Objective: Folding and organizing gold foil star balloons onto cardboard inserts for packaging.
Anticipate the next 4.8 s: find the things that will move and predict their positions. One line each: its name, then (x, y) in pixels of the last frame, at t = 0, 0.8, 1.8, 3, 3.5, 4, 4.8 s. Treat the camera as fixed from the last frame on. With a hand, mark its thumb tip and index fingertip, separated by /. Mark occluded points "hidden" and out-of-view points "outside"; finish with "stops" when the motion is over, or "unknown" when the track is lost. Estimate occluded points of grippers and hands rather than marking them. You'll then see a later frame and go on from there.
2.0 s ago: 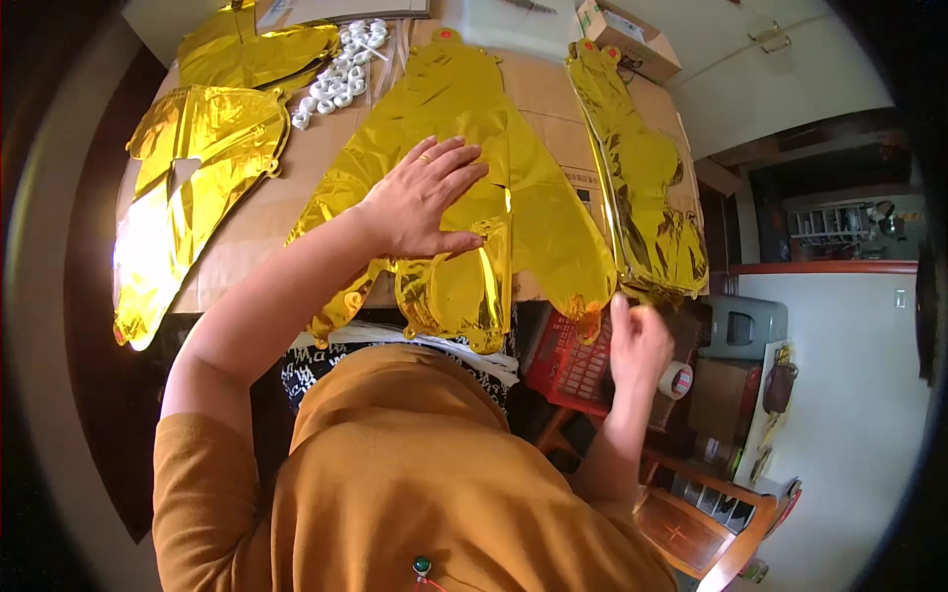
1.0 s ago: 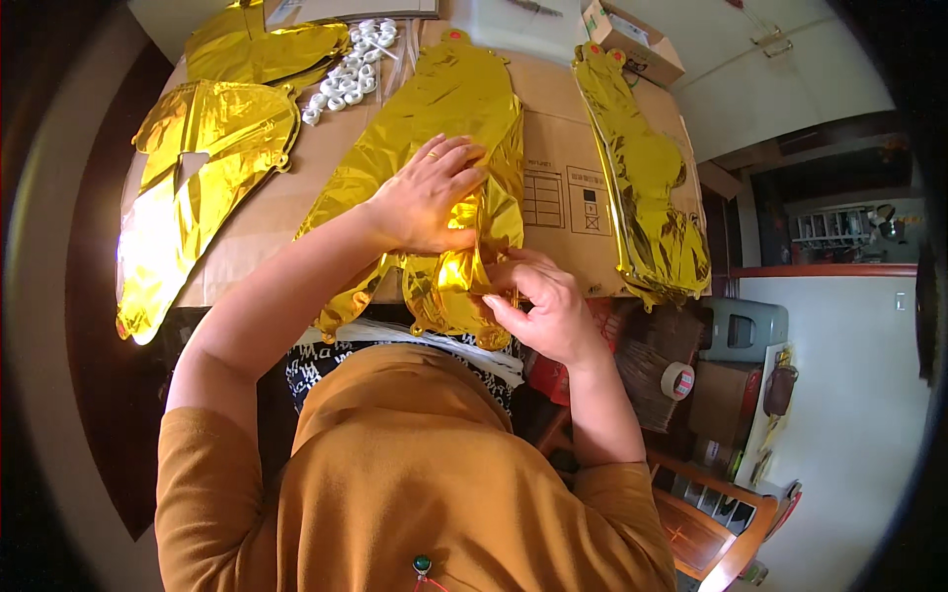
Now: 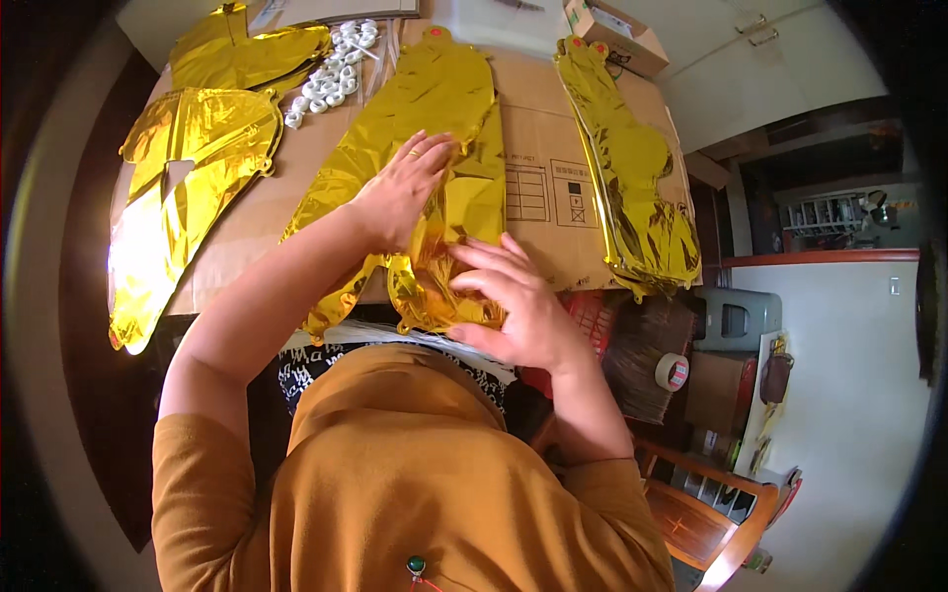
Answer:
gold foil balloon: (452, 195) (450, 187) (445, 188) (441, 191) (417, 196) (431, 197) (451, 189)
left hand: (441, 236)/(455, 164) (446, 227)/(469, 168) (491, 131)/(502, 103) (494, 134)/(507, 100) (324, 293)/(328, 315) (352, 321)/(349, 308) (413, 221)/(424, 178)
right hand: (456, 315)/(460, 286) (499, 196)/(499, 159) (491, 210)/(495, 165) (486, 234)/(491, 185) (488, 240)/(493, 190) (496, 242)/(498, 192) (510, 215)/(504, 183)

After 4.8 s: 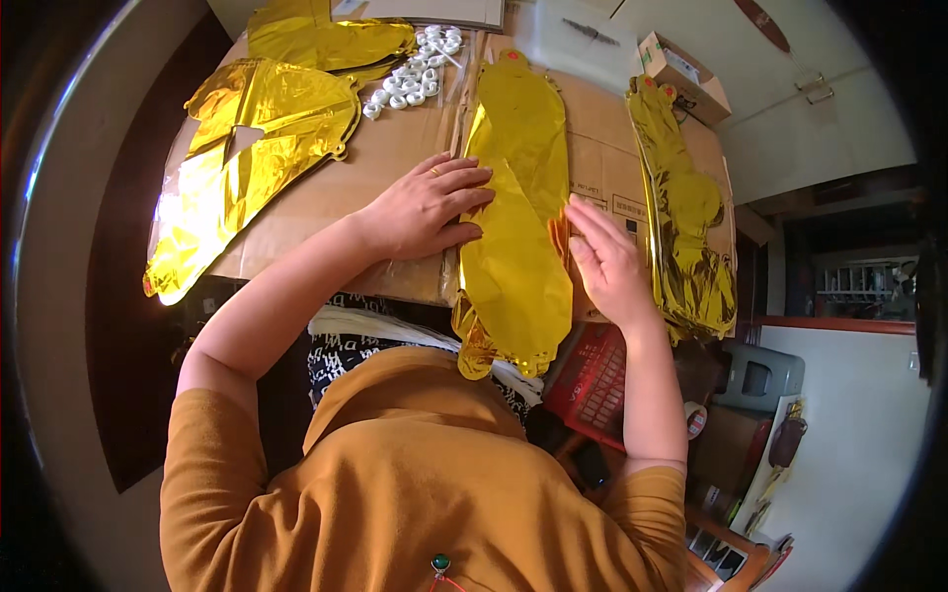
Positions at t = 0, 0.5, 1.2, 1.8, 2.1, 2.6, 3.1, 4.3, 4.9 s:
gold foil balloon: (515, 207) (516, 202) (524, 202) (520, 204) (523, 203) (520, 205) (523, 203) (535, 193) (526, 202)
left hand: (474, 232)/(491, 191) (469, 181)/(480, 160) (483, 153)/(484, 127) (479, 147)/(481, 117) (479, 171)/(483, 138) (487, 149)/(487, 120) (492, 147)/(490, 120) (485, 200)/(493, 159) (425, 236)/(440, 206)
right hand: (568, 241)/(567, 210) (468, 280)/(464, 251) (472, 273)/(473, 238) (459, 313)/(461, 272) (459, 315)/(459, 275) (466, 321)/(461, 284) (539, 239)/(541, 200) (541, 66)/(544, 59) (460, 18)/(471, 3)

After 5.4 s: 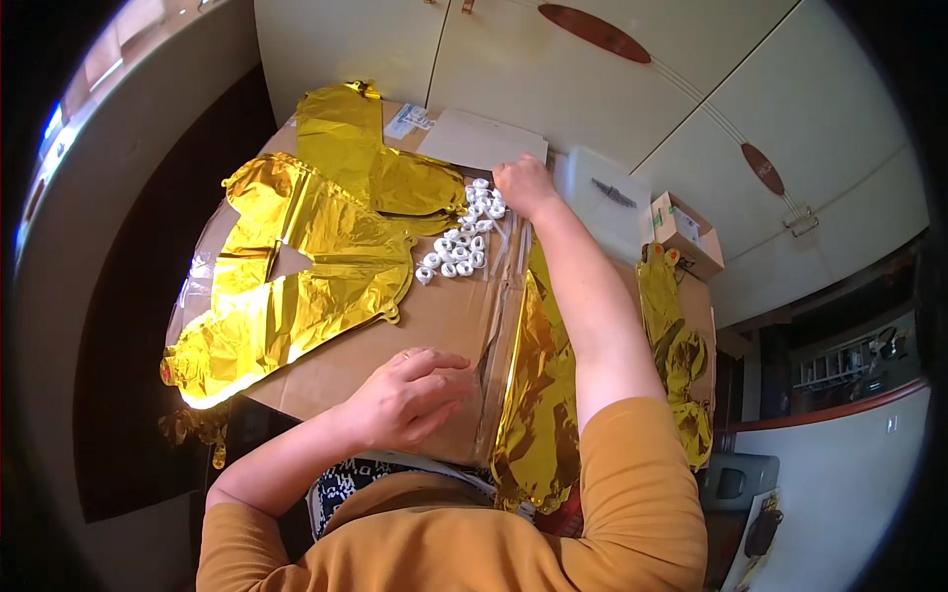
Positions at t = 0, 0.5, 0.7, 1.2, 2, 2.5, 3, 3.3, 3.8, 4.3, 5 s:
gold foil balloon: (544, 367) (544, 367) (544, 367) (544, 367) (528, 421) (522, 438) (540, 440) (545, 380) (547, 370) (540, 367) (548, 360)
gray cardboard insert card: (483, 144) (570, 137) (582, 300) (554, 357) (554, 360) (551, 382) (551, 378) (550, 376) (552, 366) stops
left hand: (454, 408)/(468, 387) (419, 367)/(435, 351) (419, 363)/(435, 353) (519, 390)/(537, 378) (510, 387)/(535, 377) (509, 406)/(533, 399) (508, 410)/(530, 402) (499, 398)/(516, 389) (510, 479)/(555, 436) (519, 477)/(548, 419) (545, 481)/(570, 419)
right hand: (502, 178)/(503, 180) (609, 169)/(601, 154) (650, 356)/(644, 341) (593, 437)/(587, 409) (559, 477)/(558, 466) (560, 473)/(562, 466) (585, 444)/(586, 436) (574, 409)/(578, 408) (575, 399)/(601, 372) (580, 434)/(589, 419) (614, 366)/(627, 339)

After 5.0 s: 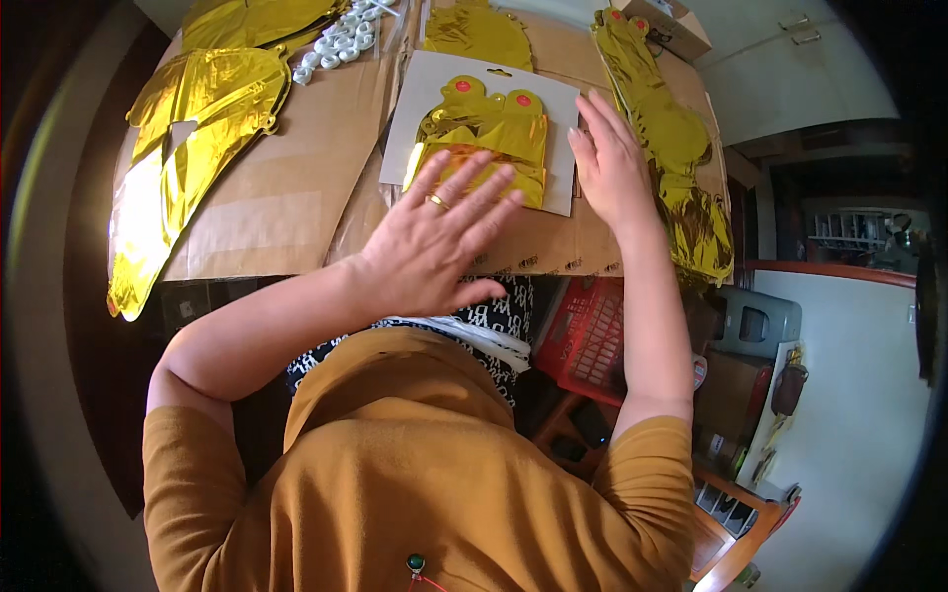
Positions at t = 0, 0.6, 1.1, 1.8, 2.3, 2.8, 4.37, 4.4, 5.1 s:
gold foil balloon: (483, 133) (466, 150) (460, 150) (468, 145) (465, 144) (469, 143) (465, 122) (464, 124) (472, 138)
gray cardboard insert card: (481, 130) (466, 150) (461, 151) (476, 142) (473, 144) (473, 142) (615, 131) stops
left hand: (504, 288)/(518, 192) (501, 301)/(501, 209) (513, 297)/(520, 209) (468, 256)/(449, 161) (465, 269)/(439, 171) (453, 277)/(452, 192) (422, 222)/(407, 158) (406, 213)/(389, 156) (402, 224)/(397, 157)

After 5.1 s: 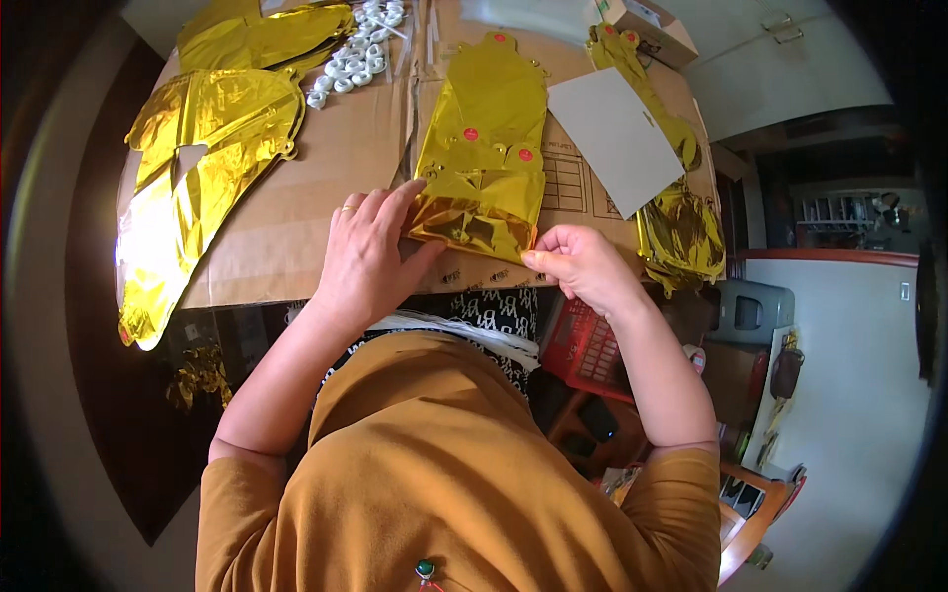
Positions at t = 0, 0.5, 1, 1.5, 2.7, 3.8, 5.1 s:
gold foil balloon: (486, 160) (502, 181) (491, 184) (484, 222) (479, 225) (465, 229) (465, 174)
left hand: (425, 244)/(419, 181) (466, 254)/(463, 181) (450, 243)/(469, 190) (540, 257)/(532, 242) (516, 250)/(513, 241) (514, 224)/(507, 220) (529, 281)/(577, 245)
right hand: (522, 255)/(533, 261) (526, 295)/(514, 311) (498, 299)/(495, 314) (512, 306)/(510, 317) (516, 303)/(512, 269) (513, 295)/(504, 305) (513, 291)/(507, 299)

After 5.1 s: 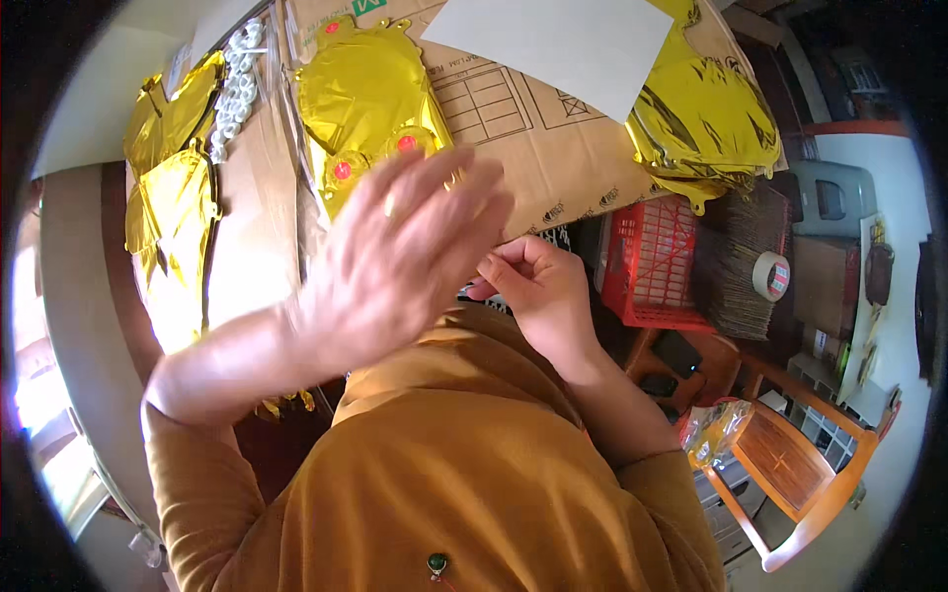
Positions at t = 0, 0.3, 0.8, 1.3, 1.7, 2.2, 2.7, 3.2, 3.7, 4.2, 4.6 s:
gold foil balloon: (373, 148) (386, 163) (390, 157) (392, 159) (391, 160) (387, 149) (419, 144) (426, 153) (425, 157) (421, 160) (416, 160)
left hand: (458, 256)/(500, 190) (436, 288)/(438, 224) (424, 269)/(445, 212) (427, 273)/(442, 214) (434, 279)/(442, 214) (469, 244)/(493, 152) (337, 293)/(342, 279) (423, 287)/(444, 295) (407, 288)/(439, 293) (405, 289)/(429, 300) (402, 289)/(423, 300)
right hand: (480, 256)/(481, 265) (481, 258)/(484, 264) (490, 254)/(494, 251) (478, 262)/(474, 269) (481, 259)/(478, 270) (486, 245)/(482, 258) (515, 244)/(511, 251) (541, 251)/(532, 259) (540, 255)/(529, 257) (529, 254)/(527, 256) (519, 247)/(514, 256)

